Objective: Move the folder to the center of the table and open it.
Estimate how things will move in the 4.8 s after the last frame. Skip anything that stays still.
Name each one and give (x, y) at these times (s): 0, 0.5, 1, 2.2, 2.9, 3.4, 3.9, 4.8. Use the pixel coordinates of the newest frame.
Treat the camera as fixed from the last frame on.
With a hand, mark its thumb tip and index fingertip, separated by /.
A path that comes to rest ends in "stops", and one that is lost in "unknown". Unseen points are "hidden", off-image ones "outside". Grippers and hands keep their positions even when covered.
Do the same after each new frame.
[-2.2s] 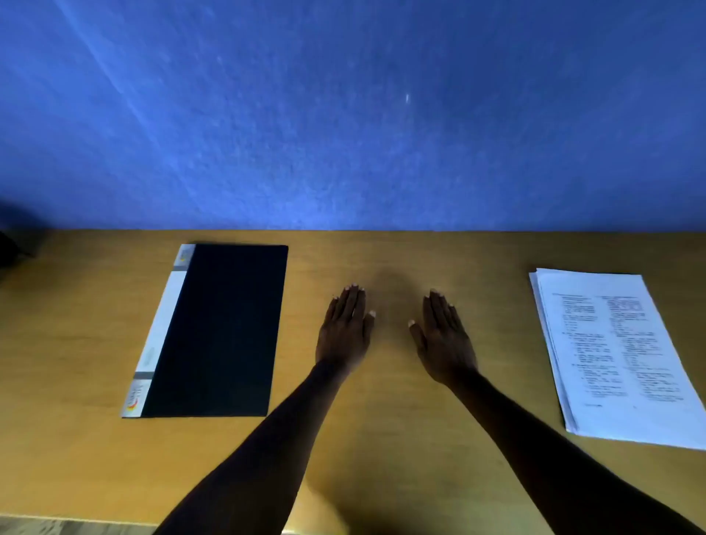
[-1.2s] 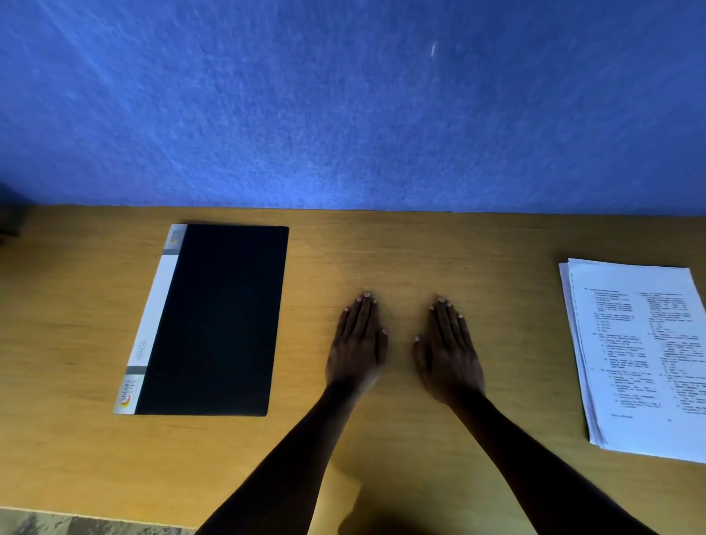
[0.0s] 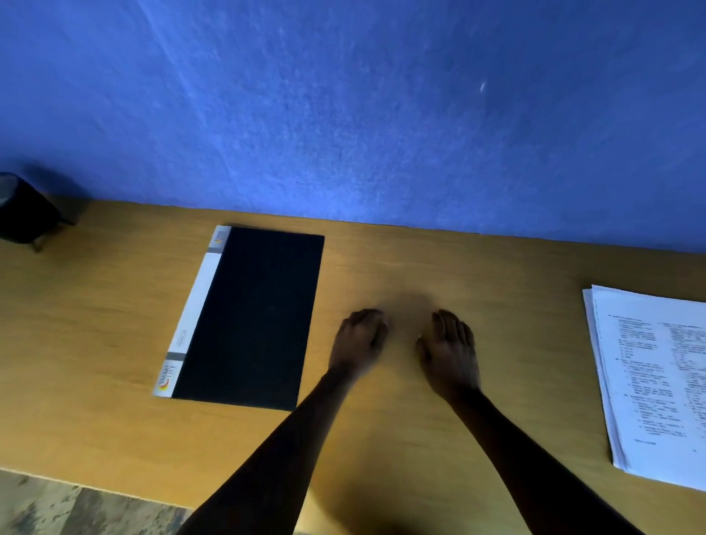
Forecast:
black folder with white spine: (246, 315) (246, 315) (255, 318) (302, 309) (423, 340) (446, 354) (452, 355) (395, 357)
left hand: (383, 326)/(383, 316) (225, 309)/(211, 296) (188, 309)/(178, 314) (230, 293)/(235, 300) (359, 326)/(363, 344) (384, 341)/(381, 348) (384, 339)/(377, 344) (337, 286)/(340, 248)
right hand: (423, 344)/(438, 320) (300, 340)/(325, 321) (284, 349)/(302, 340) (354, 331)/(366, 322) (485, 373)/(488, 365) (507, 386)/(512, 377) (539, 364)/(533, 380) (437, 352)/(428, 328)

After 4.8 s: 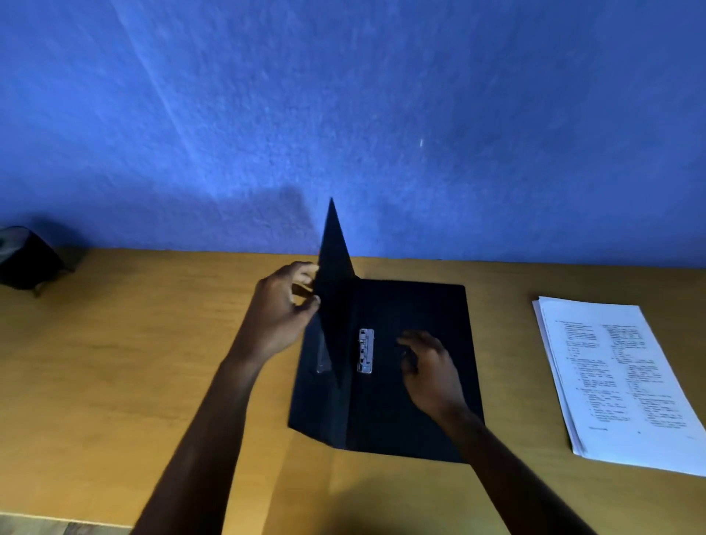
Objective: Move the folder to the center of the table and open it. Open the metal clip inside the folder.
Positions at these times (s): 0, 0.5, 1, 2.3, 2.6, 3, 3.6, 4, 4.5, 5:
black folder with white spine: (370, 359) (346, 358) stops
left hand: (316, 295)/(317, 265) (224, 333)/(231, 310) (236, 362)/(236, 332) (362, 367)/(352, 375) (363, 368)/(340, 381) (364, 356)/(348, 378) (362, 309)/(351, 337) (347, 320)/(349, 339) (342, 334)/(344, 339) (476, 366)/(478, 362)
right hand: (407, 354)/(398, 335) (411, 391)/(423, 368) (413, 395)/(425, 371) (405, 358)/(417, 335) (405, 356)/(417, 334) (406, 356)/(416, 336) (405, 356)/(416, 335) (404, 356)/(416, 334) (411, 346)/(420, 323) (593, 353)/(601, 342)

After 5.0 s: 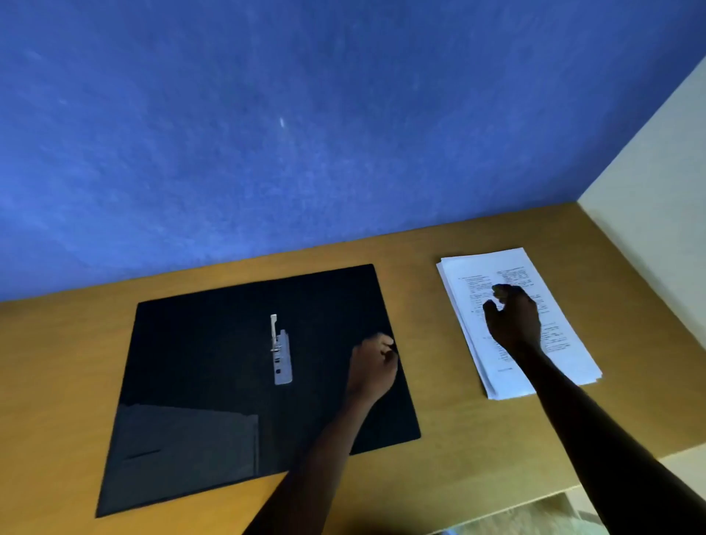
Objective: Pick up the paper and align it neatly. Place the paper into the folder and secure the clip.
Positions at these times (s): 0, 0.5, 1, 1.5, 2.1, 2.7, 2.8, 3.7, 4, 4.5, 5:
stack of printed white papers: (514, 320) (508, 322) (508, 323) (507, 323) (509, 311) (516, 241) (517, 243) (505, 259) (488, 255) (399, 325) (353, 349)
left hand: (389, 347)/(391, 341) (472, 327)/(459, 318) (486, 322)/(466, 314) (476, 321)/(459, 318) (475, 311)/(454, 312) (471, 252)/(468, 243) (472, 253)/(473, 244) (469, 258)/(464, 246) (448, 251)/(455, 241) (344, 318)/(345, 320) (301, 384)/(302, 375)
right hand: (489, 305)/(494, 292) (536, 304)/(555, 308) (526, 304)/(549, 303) (529, 305)/(542, 305) (540, 297)/(533, 291) (560, 246)/(547, 232) (557, 248)/(545, 234) (534, 266)/(530, 250) (516, 260)/(510, 250) (425, 316)/(424, 307) (378, 337)/(379, 328)

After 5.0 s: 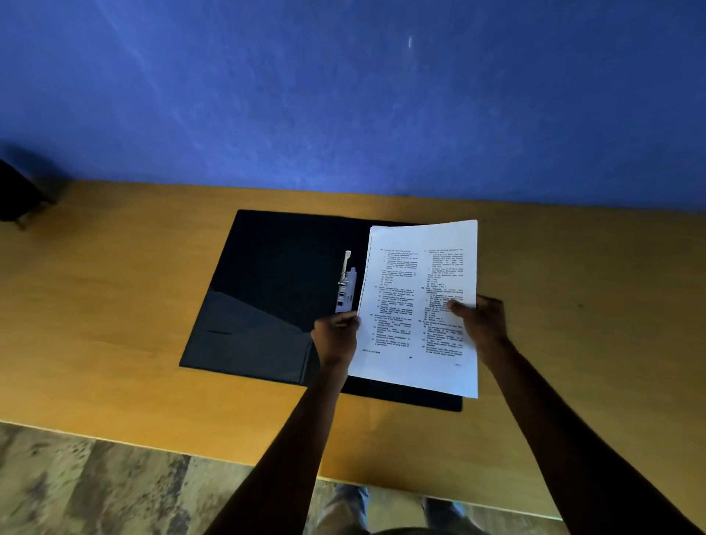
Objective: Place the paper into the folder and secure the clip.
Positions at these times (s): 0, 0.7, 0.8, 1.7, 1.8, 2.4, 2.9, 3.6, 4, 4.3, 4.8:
stack of printed white papers: (417, 306) (408, 299) (406, 299) stops
left hand: (359, 321)/(362, 313) (346, 315)/(349, 312) (345, 316)/(346, 312) (336, 322)/(338, 334) (336, 321)/(337, 333) (338, 317)/(341, 329) (330, 252)/(332, 271) (341, 287)/(341, 284) (344, 305)/(324, 287) (343, 305)/(324, 294) (216, 300)/(192, 305)
right hand: (447, 303)/(450, 295) (438, 295)/(440, 287) (437, 295)/(438, 287) (433, 297)/(435, 294) (440, 291)/(447, 294) (388, 291)/(401, 269) stops

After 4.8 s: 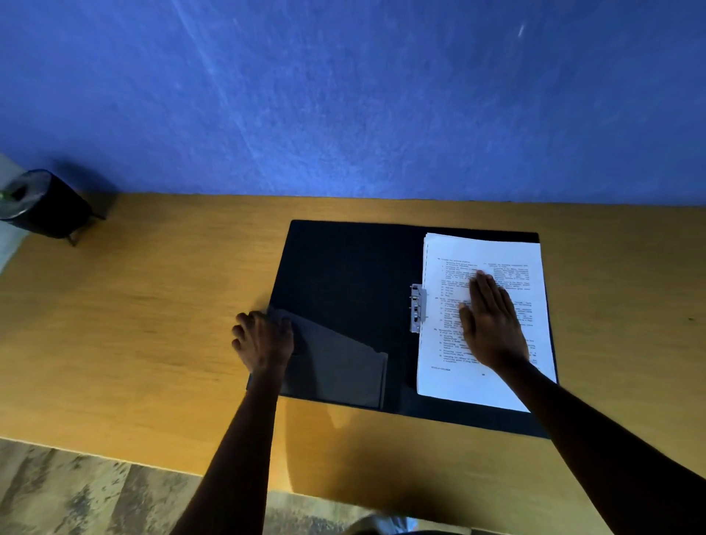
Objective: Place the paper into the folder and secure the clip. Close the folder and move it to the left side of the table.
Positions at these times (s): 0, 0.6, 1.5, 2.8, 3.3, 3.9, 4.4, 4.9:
black folder with white spine: (403, 320) (401, 321) (428, 327) (479, 326) (476, 327) (480, 325) (484, 308) (507, 251)
left hand: (282, 318)/(256, 323) (270, 304)/(248, 315) (371, 263)/(366, 268) (429, 319)/(402, 313) (429, 317)/(403, 315) (433, 311)/(420, 307) (431, 300)/(427, 289) (440, 251)/(435, 232)
right hand: (466, 306)/(478, 284) (465, 308)/(476, 286) (474, 271)/(461, 275) (554, 324)/(562, 314) (533, 336)/(551, 324) (533, 337)/(554, 318) (568, 305)/(559, 303) (621, 242)/(614, 243)

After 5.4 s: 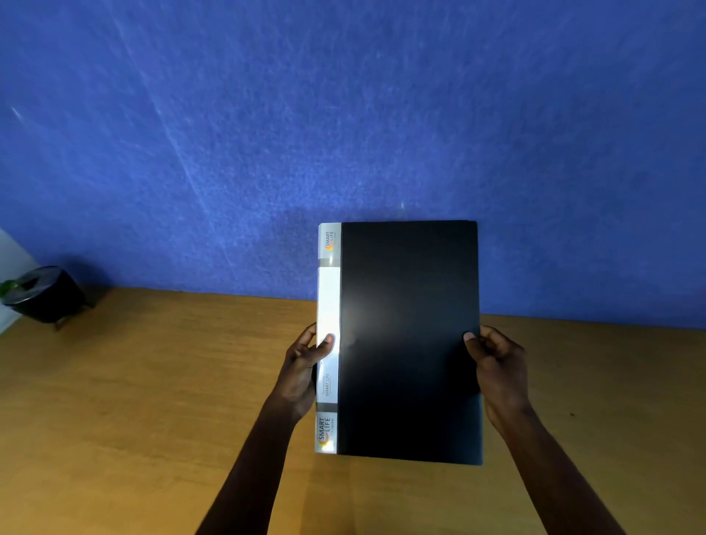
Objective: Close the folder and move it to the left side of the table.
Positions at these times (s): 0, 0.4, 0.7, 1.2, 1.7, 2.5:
black folder with white spine: (398, 340) (392, 346) (363, 381) (274, 410) (236, 385) (236, 383)
left hand: (334, 339)/(336, 325) (328, 345)/(331, 331) (298, 373)/(302, 363) (220, 396)/(220, 384) (185, 372)/(176, 367) (181, 370)/(178, 365)
right hand: (466, 334)/(462, 329) (457, 339)/(453, 333) (415, 361)/(410, 359) (327, 385)/(334, 398) (282, 370)/(283, 379) (276, 366)/(292, 360)

